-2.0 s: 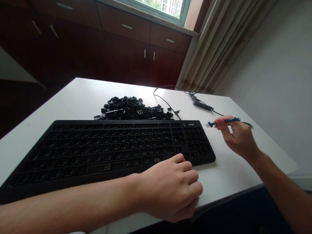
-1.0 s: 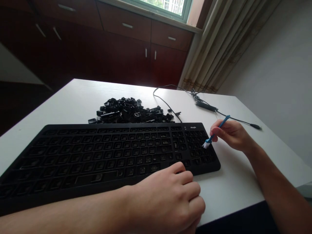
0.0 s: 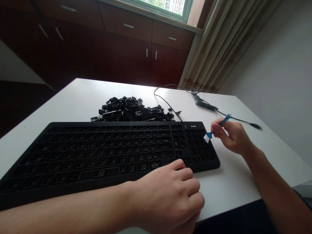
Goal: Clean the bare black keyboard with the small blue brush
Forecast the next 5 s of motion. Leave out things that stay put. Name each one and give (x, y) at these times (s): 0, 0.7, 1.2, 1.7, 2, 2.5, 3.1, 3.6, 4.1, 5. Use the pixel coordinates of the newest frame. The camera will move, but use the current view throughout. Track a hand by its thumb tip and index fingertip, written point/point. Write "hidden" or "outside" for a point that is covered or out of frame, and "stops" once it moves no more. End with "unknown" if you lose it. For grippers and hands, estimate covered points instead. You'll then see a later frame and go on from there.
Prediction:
small blue brush with white bristles: (217, 128) (224, 123) (218, 133) (223, 131) (222, 143) (221, 135) (220, 142) (209, 145) (215, 142) (217, 146)
right hand: (215, 127)/(214, 130) (220, 122)/(217, 127) (215, 130)/(213, 136) (218, 131)/(217, 138) (215, 140)/(218, 149) (218, 136)/(218, 143) (214, 139)/(216, 149) (208, 146)/(206, 151) (211, 142)/(210, 149) (209, 144)/(213, 154)

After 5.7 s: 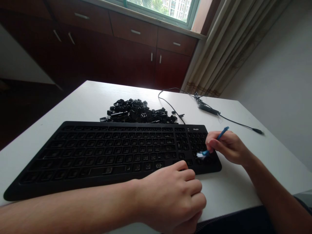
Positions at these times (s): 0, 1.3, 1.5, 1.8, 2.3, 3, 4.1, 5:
small blue brush with white bristles: (214, 143) (218, 144) (218, 132) (215, 131) (212, 132) (218, 133) (215, 138) (215, 140)
right hand: (210, 143)/(210, 151) (213, 137)/(212, 149) (216, 131)/(210, 135) (213, 130)/(207, 133) (211, 133)/(207, 137) (211, 133)/(210, 135) (211, 140)/(208, 144) (212, 138)/(211, 147)

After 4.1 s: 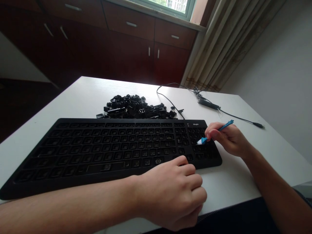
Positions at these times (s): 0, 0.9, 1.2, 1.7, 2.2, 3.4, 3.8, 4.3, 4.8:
small blue brush with white bristles: (215, 133) (215, 135) (219, 130) (222, 132) (221, 132) (221, 131) (220, 132) stops

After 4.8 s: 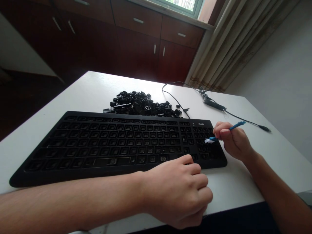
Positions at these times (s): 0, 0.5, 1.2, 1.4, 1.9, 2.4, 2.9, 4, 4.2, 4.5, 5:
small blue brush with white bristles: (225, 132) (225, 130) (226, 129) (226, 131) (225, 134) (222, 132) (221, 132) (220, 134) (220, 133) (220, 136) (220, 132)
right hand: (222, 132)/(218, 138) (223, 129)/(218, 136) (224, 129)/(218, 135) (223, 131)/(218, 137) (221, 135)/(217, 141) (213, 137)/(211, 139) (215, 135)/(212, 141) (213, 137)/(211, 143) (213, 135)/(211, 142) (212, 137)/(208, 140) (213, 135)/(211, 141)

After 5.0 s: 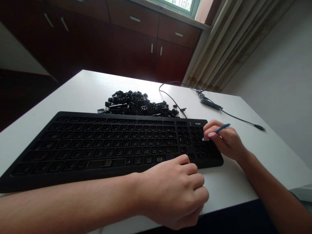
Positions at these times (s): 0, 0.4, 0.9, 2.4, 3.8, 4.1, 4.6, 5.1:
small blue brush with white bristles: (216, 132) (217, 131) (215, 130) (219, 127) (220, 137) (215, 137) (200, 131) (198, 119)
right hand: (209, 134)/(207, 141) (209, 134)/(206, 139) (209, 133)/(207, 141) (215, 129)/(209, 136) (214, 136)/(211, 148) (210, 139)/(207, 148) (196, 138)/(191, 139) (191, 120)/(190, 129)

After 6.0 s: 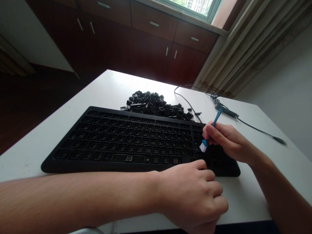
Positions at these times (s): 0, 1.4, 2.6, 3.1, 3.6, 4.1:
small blue brush with white bristles: (211, 130) (211, 135) (212, 133) (214, 135) (222, 127) (214, 129)
right hand: (208, 130)/(206, 140) (204, 141)/(202, 141) (205, 138)/(204, 140) (206, 139)/(206, 144) (211, 132)/(209, 137) (208, 129)/(204, 134)

